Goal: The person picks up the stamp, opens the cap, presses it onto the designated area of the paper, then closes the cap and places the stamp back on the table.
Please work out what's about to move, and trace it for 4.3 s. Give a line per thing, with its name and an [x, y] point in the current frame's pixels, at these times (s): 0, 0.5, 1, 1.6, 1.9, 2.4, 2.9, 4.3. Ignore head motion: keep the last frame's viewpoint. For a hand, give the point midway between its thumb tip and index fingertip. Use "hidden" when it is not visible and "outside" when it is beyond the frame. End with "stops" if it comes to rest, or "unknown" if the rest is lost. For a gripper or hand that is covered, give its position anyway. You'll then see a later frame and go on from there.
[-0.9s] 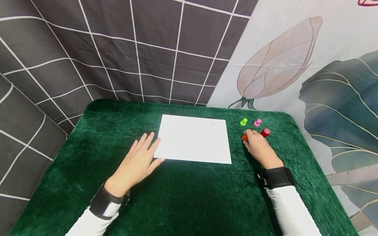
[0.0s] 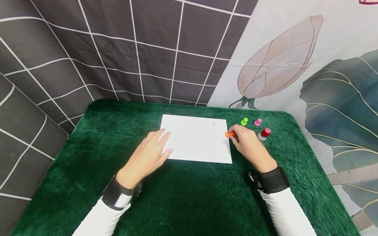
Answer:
orange stamp: [230, 134] [210, 136] [200, 138] [197, 139] [196, 140] [194, 140] [200, 136] [173, 130]
orange stamp cap: [227, 135] [205, 137] [194, 139] [190, 139] [189, 139] [187, 138] [162, 124] [151, 120]
left hand: [173, 142] [184, 138] [195, 140] [195, 139] [193, 139] [189, 138] [165, 124] [155, 119]
right hand: [233, 135] [212, 137] [203, 140] [198, 141] [197, 141] [196, 141] [202, 137] [173, 130]

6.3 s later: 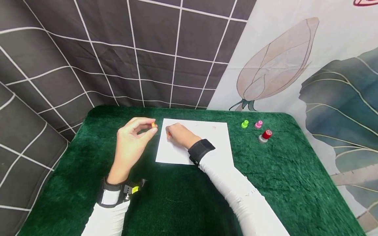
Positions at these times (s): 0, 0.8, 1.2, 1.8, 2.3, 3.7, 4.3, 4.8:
orange stamp: [169, 135] [177, 128] [184, 127] [199, 133] [195, 139] [181, 137] [159, 128] [147, 125]
orange stamp cap: [154, 125] [153, 124] [156, 126] [170, 133] [183, 139] [176, 141] hidden hidden
left hand: [157, 125] [156, 125] [159, 126] [174, 133] [187, 141] [184, 140] [162, 129] [148, 126]
right hand: [170, 137] [176, 131] [184, 131] [201, 134] [197, 140] [196, 139] [204, 139] [219, 141]

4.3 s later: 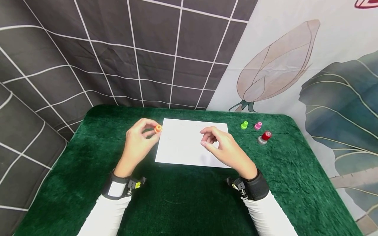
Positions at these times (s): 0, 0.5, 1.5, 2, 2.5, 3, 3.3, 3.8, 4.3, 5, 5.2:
orange stamp: [158, 128] [146, 125] [135, 130] stops
green stamp: [245, 125] [245, 125] [245, 125] [245, 125] [245, 125] [242, 126] [242, 127] [237, 127] [223, 129] [206, 132] [205, 133]
green stamp cap: hidden hidden hidden hidden hidden hidden hidden [234, 129] [218, 130] [200, 131] [198, 132]
left hand: [161, 129] [148, 127] [137, 131] [138, 125] [155, 132] [170, 149] [174, 148] [176, 134] [184, 125] [201, 129] [201, 130]
right hand: [204, 139] [218, 141] [226, 148] [242, 129] [244, 124] [245, 127] [245, 126] [239, 127] [225, 130] [209, 132] [207, 134]

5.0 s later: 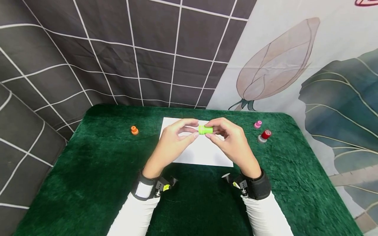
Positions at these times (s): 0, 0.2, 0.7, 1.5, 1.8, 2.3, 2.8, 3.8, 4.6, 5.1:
green stamp: [207, 130] [205, 132] [203, 131] [206, 132] [223, 126] [216, 128] [197, 134] [184, 133] stops
green stamp cap: [200, 130] [198, 131] [196, 130] [198, 131] [178, 122] [170, 119] [159, 117] [155, 115] [157, 116] [161, 117]
left hand: [201, 128] [201, 129] [200, 130] [200, 130] [182, 121] [172, 119] [162, 116] [158, 115] [160, 116] [164, 117]
right hand: [209, 131] [207, 133] [205, 131] [209, 132] [225, 127] [217, 128] [197, 134] [185, 133] stops

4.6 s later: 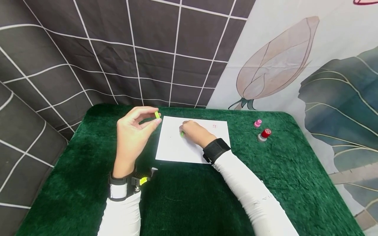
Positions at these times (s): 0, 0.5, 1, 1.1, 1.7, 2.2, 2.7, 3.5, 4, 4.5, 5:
green stamp: [182, 134] [183, 133] [182, 134] [183, 133] [198, 123] [207, 128] [204, 130] [203, 132] [199, 133] [171, 122] [157, 120]
green stamp cap: [157, 115] [161, 116] [161, 117] [159, 116] [168, 118] [189, 127] [194, 130] [196, 133] [193, 134] [169, 124] hidden
left hand: [160, 115] [164, 116] [164, 116] [163, 116] [172, 118] [192, 128] [198, 132] [201, 133] [202, 132] [175, 122] [159, 120]
right hand: [184, 133] [184, 133] [185, 133] [185, 133] [198, 125] [209, 127] [207, 131] [204, 133] [203, 132] [209, 128] [218, 131]

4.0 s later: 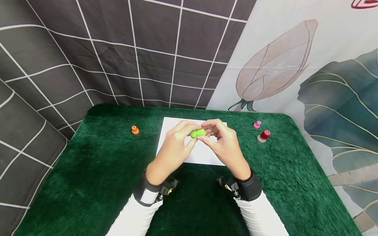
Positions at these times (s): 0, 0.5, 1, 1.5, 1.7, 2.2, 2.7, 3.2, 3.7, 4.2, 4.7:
green stamp: [199, 132] [172, 122] [157, 120] [156, 126] [156, 128] stops
green stamp cap: [193, 134] [169, 125] hidden hidden hidden hidden hidden hidden hidden hidden hidden
pink stamp: [257, 125] [257, 125] [257, 125] [257, 125] [257, 125] [257, 125] [257, 125] [257, 125] [256, 125] [250, 119] [241, 122]
left hand: [202, 133] [175, 123] [159, 121] [158, 127] [157, 129] [162, 125] [174, 136] [179, 154] [179, 152] [182, 142] [194, 136]
right hand: [203, 132] [209, 129] [217, 132] [232, 137] [234, 137] [251, 124] [257, 123] [256, 124] [257, 124] [251, 119] [240, 124]

